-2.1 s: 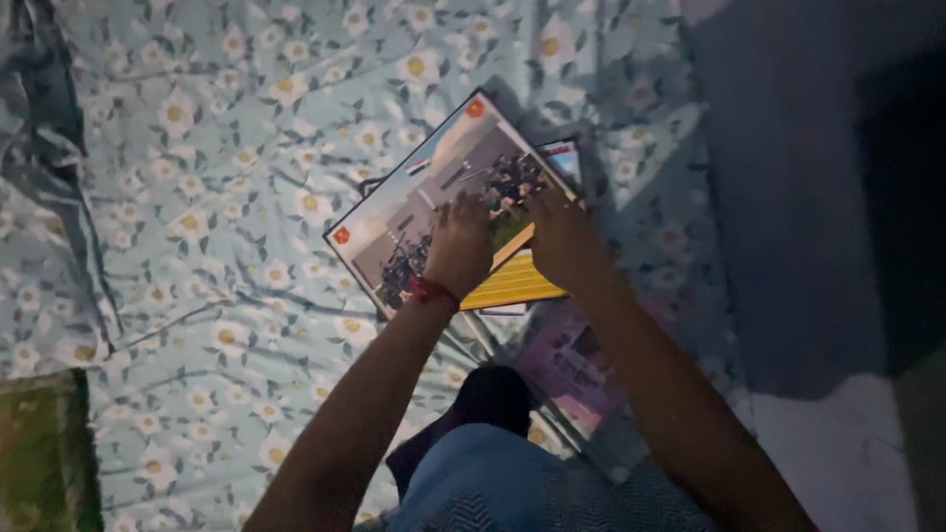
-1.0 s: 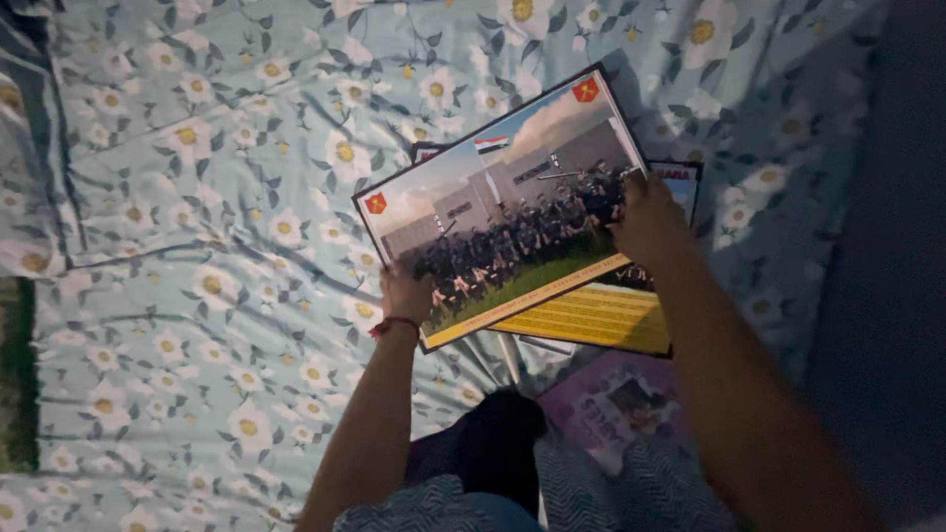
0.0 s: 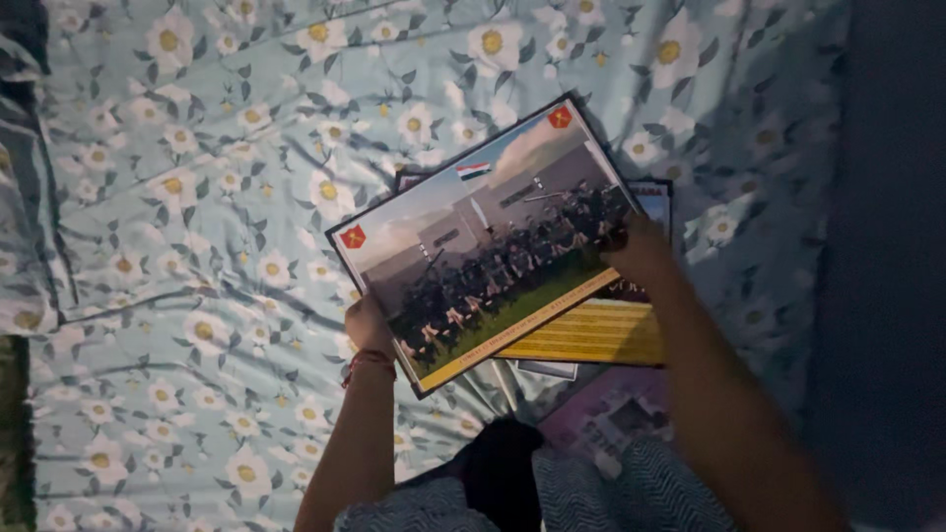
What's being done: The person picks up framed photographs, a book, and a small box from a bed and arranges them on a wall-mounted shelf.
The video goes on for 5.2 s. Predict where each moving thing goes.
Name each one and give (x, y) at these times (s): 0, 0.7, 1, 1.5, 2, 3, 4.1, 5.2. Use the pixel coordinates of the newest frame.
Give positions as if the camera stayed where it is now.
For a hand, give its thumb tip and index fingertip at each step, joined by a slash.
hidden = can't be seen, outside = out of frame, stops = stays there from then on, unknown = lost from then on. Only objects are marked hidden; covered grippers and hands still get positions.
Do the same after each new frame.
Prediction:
framed military group photo with flag and building: (492, 245) (481, 246) (491, 235) (520, 237) (504, 255) (494, 274) hidden hidden
left hand: (367, 287)/(379, 298) (312, 286)/(334, 286) (309, 283)/(326, 280) (407, 252)/(397, 246) (393, 254)/(384, 256) (368, 263)/(373, 251) (935, 32)/(904, 23) unknown
right hand: (605, 257)/(630, 220) (620, 241)/(626, 235) (649, 209)/(671, 205) (629, 259)/(690, 217) (681, 216)/(743, 192) (622, 282)/(665, 260) unknown

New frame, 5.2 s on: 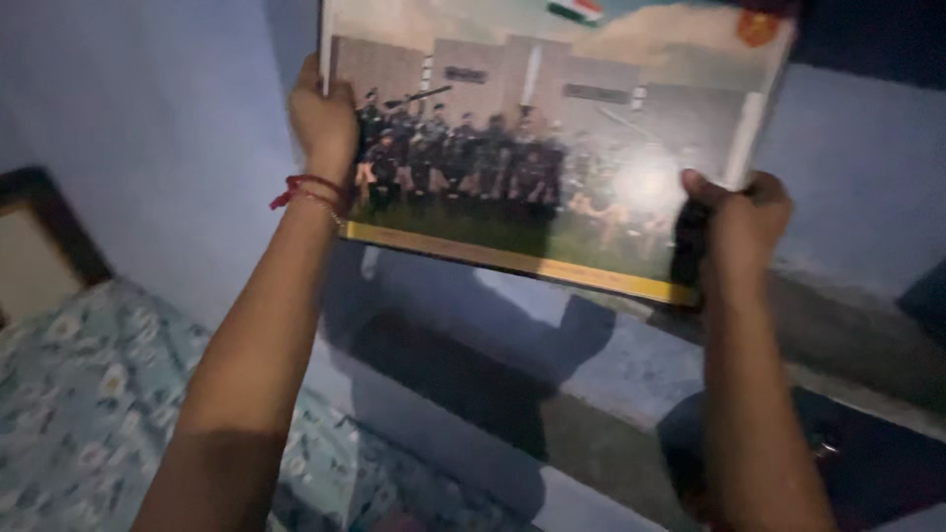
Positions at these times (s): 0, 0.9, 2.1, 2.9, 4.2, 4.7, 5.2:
framed military group photo with flag and building: (535, 126) (528, 120) (531, 120) (512, 84) (501, 88) (508, 84) (510, 82)
left hand: (340, 84)/(325, 55) (361, 75)/(341, 47) (371, 66)/(348, 30) (415, 127)/(383, 83) (439, 152)/(389, 116) (438, 145)/(388, 108) (441, 142)/(387, 108)
right hand: (688, 181)/(714, 182) (681, 161)/(716, 165) (667, 188)/(705, 161) (626, 171)/(701, 107) (599, 183)/(685, 108) (614, 179)/(671, 107) (612, 187)/(646, 116)

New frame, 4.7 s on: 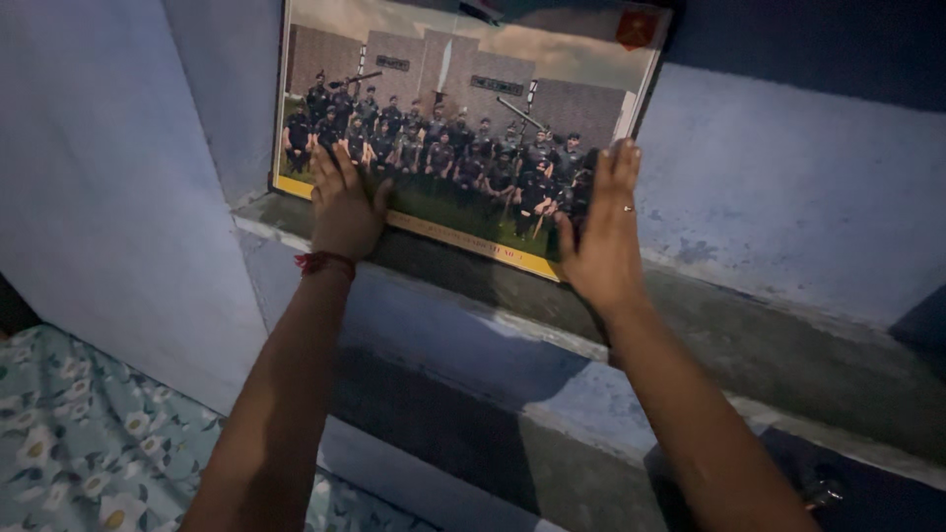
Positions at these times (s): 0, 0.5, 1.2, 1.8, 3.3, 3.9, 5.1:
left hand: (389, 183)/(335, 146) (392, 180)/(334, 146) (386, 182)/(332, 145) (386, 184)/(326, 153) (388, 188)/(335, 153) (387, 188)/(335, 154) (379, 197)/(313, 179)
right hand: (563, 216)/(611, 149) (562, 225)/(589, 157) (564, 216)/(590, 162) (567, 222)/(591, 165) (571, 217)/(600, 162) (574, 216)/(614, 158) (575, 227)/(598, 170)

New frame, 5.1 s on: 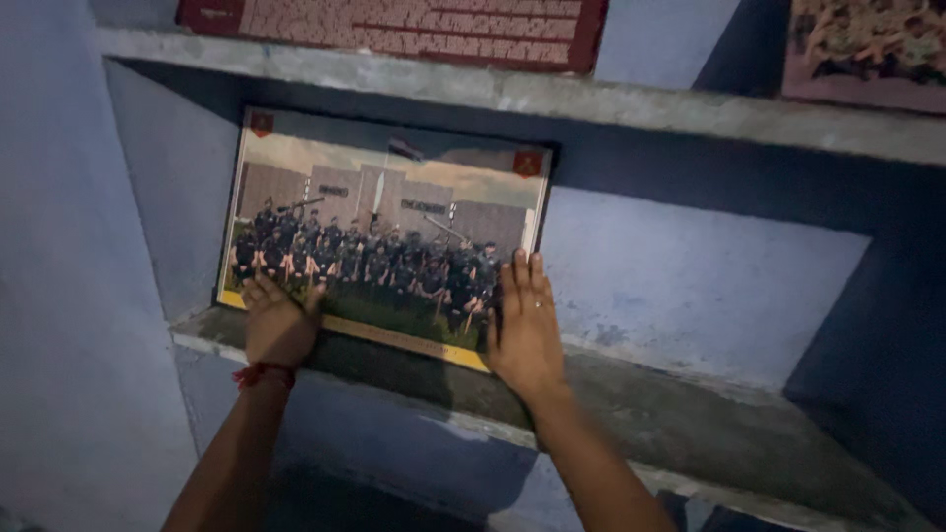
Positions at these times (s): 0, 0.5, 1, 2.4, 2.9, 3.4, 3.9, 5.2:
framed military group photo with flag and building: (381, 238) (381, 244) (383, 243) (386, 214) (395, 212) (483, 237) stops
left hand: (321, 292)/(257, 277) (330, 295)/(284, 262) (329, 293)/(274, 269) (308, 344)/(292, 344) (306, 348)/(298, 339) (260, 443)/(230, 411) outside outside
right hand: (495, 313)/(509, 265) (486, 313)/(497, 262) (480, 324)/(485, 272) (470, 339)/(470, 300) (474, 341)/(469, 296) (342, 432)/(336, 390) outside outside

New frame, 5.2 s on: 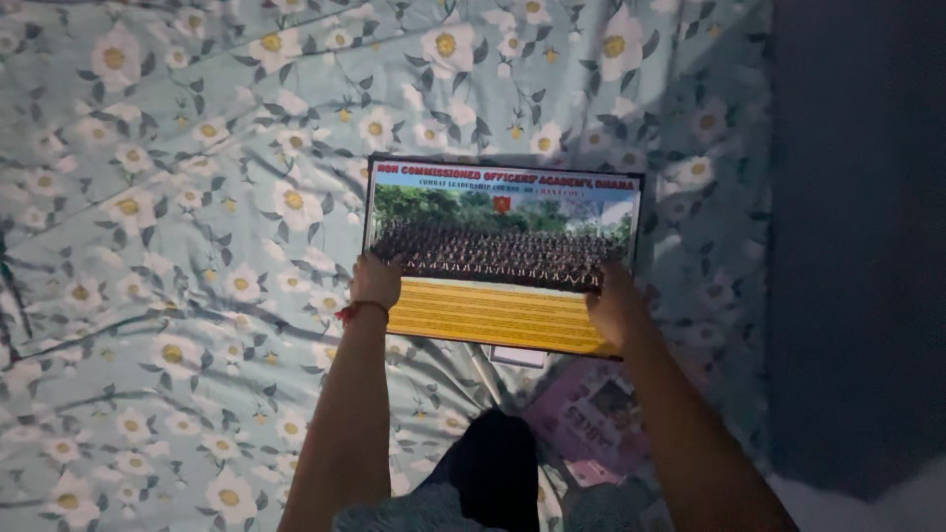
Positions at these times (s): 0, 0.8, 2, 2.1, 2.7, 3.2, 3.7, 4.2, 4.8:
framed academy group photo with yellow text panel: (500, 256) (523, 278) hidden hidden hidden hidden hidden hidden hidden
left hand: (403, 259)/(373, 257) (397, 282)/(373, 244) (472, 206)/(472, 176) (502, 209)/(498, 190) (313, 412)/(339, 364) unknown
right hand: (588, 294)/(604, 266) (640, 279)/(656, 285) outside outside unknown

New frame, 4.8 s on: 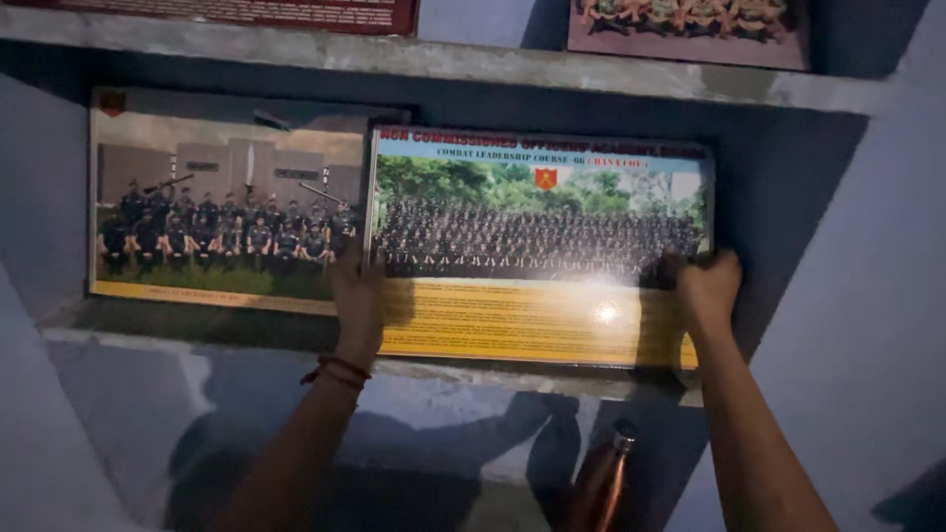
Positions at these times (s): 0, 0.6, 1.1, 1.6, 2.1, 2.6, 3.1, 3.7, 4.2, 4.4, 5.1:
framed academy group photo with yellow text panel: (538, 248) (547, 237) (547, 239) (565, 216) (570, 228) (562, 231) (563, 219) (559, 215) (552, 215) stops
left hand: (380, 258)/(372, 236) (385, 261)/(364, 238) (356, 258)/(382, 255) (413, 268)/(388, 221) (453, 276)/(408, 228) (443, 256)/(398, 209) (447, 255)/(403, 209) (447, 259)/(418, 208) (438, 252)/(420, 210) (438, 253)/(421, 213) (429, 260)/(419, 219)
right hand: (671, 252)/(700, 252) (680, 252)/(718, 248) (683, 256)/(738, 255) (621, 220)/(670, 187) (554, 257)/(578, 214) (532, 274)/(549, 231) (532, 266)/(559, 219) (534, 263)/(556, 218) (538, 257)/(553, 217) (538, 256)/(551, 217) (543, 266)/(555, 228)

